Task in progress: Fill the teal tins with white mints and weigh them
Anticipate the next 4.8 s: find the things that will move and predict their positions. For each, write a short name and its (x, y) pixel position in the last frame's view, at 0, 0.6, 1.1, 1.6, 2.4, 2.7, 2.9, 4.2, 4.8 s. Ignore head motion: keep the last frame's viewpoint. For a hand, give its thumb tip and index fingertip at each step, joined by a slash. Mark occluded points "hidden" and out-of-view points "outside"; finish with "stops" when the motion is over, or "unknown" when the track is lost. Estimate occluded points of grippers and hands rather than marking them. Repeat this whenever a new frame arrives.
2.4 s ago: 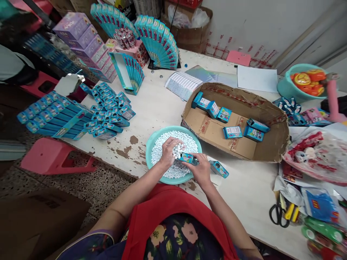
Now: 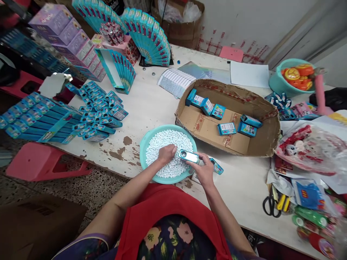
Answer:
teal mint tin: (189, 157) (179, 157) (182, 157) (233, 188) (244, 214) (243, 214) (242, 211) (236, 206) (235, 199)
left hand: (176, 147)/(174, 151) (169, 135)/(167, 142) (163, 132)/(164, 138) (212, 142)/(208, 151) (223, 146)/(217, 153) (214, 141)/(208, 148) (197, 140)/(193, 146) (185, 149)/(184, 147) (193, 153)/(191, 153)
right hand: (188, 160)/(194, 153) (177, 158)/(182, 153) (182, 162)/(187, 154) (232, 193)/(240, 189) (245, 217)/(251, 216) (244, 218)/(251, 215) (242, 215)/(249, 212) (237, 209)/(243, 206) (236, 204)/(241, 200)

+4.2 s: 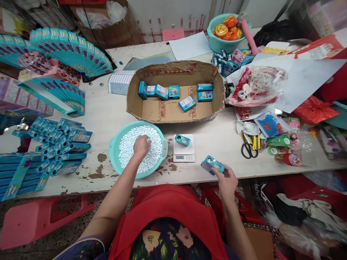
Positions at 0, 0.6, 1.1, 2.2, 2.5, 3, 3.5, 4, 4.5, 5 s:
teal mint tin: (213, 165) (210, 160) (215, 166) (202, 155) (184, 146) (182, 144) (182, 144) (182, 144) (185, 144) (177, 143)
teal mint tin: (183, 140) (183, 140) (183, 140) (174, 135) (98, 140) (101, 150) stops
left hand: (152, 139)/(152, 138) (156, 138)/(155, 140) (177, 137)/(181, 137) (170, 139)/(170, 133) (103, 143)/(90, 142) (103, 151)/(88, 150) (104, 149)/(99, 147) (164, 145)/(166, 143) (184, 143)/(180, 141) (169, 136)/(170, 141)
right hand: (214, 167)/(221, 163) (211, 163)/(217, 158) (216, 169)/(222, 165) (201, 157)/(208, 152) (184, 149)/(190, 143) (188, 136)/(190, 135) (199, 135)/(199, 136) (200, 146)/(200, 147) (199, 148)/(199, 148) (176, 146)/(178, 136)

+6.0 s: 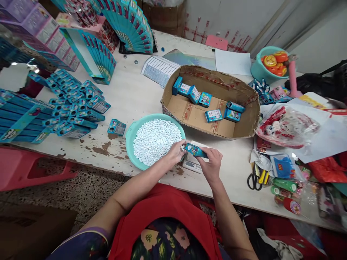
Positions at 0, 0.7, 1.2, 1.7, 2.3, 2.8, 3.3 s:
teal mint tin: (195, 150) (202, 153) (202, 153) (204, 154) (111, 131) (118, 121) (105, 116)
teal mint tin: (214, 116) (214, 116) (212, 117) (240, 118) (214, 189) (196, 189) (176, 189)
left hand: (187, 140)/(188, 142) (161, 139)/(162, 141) (158, 143)/(159, 142) (198, 155)/(203, 149) (122, 136)/(112, 131) (123, 124)/(120, 115) (120, 124)/(110, 109)
right hand: (196, 155)/(200, 149) (216, 144)/(225, 137) (211, 120)/(213, 113) (228, 127)/(242, 115) (218, 189)/(210, 183) unknown

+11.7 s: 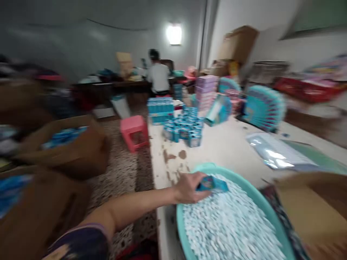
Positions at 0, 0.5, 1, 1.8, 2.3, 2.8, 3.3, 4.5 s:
teal mint tin: (213, 185) (211, 186) (214, 185) outside outside (248, 240) (250, 242) (252, 241)
left hand: (209, 193)/(207, 177) (213, 196)/(208, 177) (211, 197)/(212, 180) (230, 250)/(229, 236) (255, 203)/(247, 198) (266, 203)/(250, 192) (273, 205)/(254, 200) (274, 206)/(266, 207)

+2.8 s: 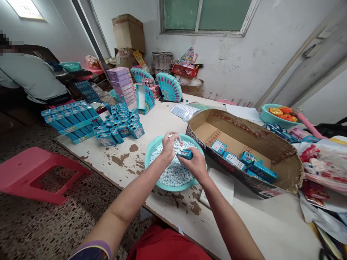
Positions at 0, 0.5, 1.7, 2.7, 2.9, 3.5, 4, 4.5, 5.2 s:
teal mint tin: (184, 155) (186, 155) (185, 154) (187, 155) (185, 154) (185, 154) (186, 153) (190, 156) (193, 157)
left hand: (181, 133)/(176, 134) (182, 132)/(178, 137) (183, 132)/(182, 136) (180, 134)/(178, 136) (180, 133)/(177, 136) (184, 130)/(180, 135) (185, 130)/(182, 136) (179, 142)/(178, 144) (178, 136)/(176, 141)
right hand: (180, 156)/(184, 151) (180, 156)/(184, 151) (181, 156)/(185, 150) (183, 156)/(187, 151) (180, 156)/(184, 150) (180, 155)/(183, 149) (181, 155)/(185, 149) (187, 158)/(193, 151) (189, 159)/(194, 152)

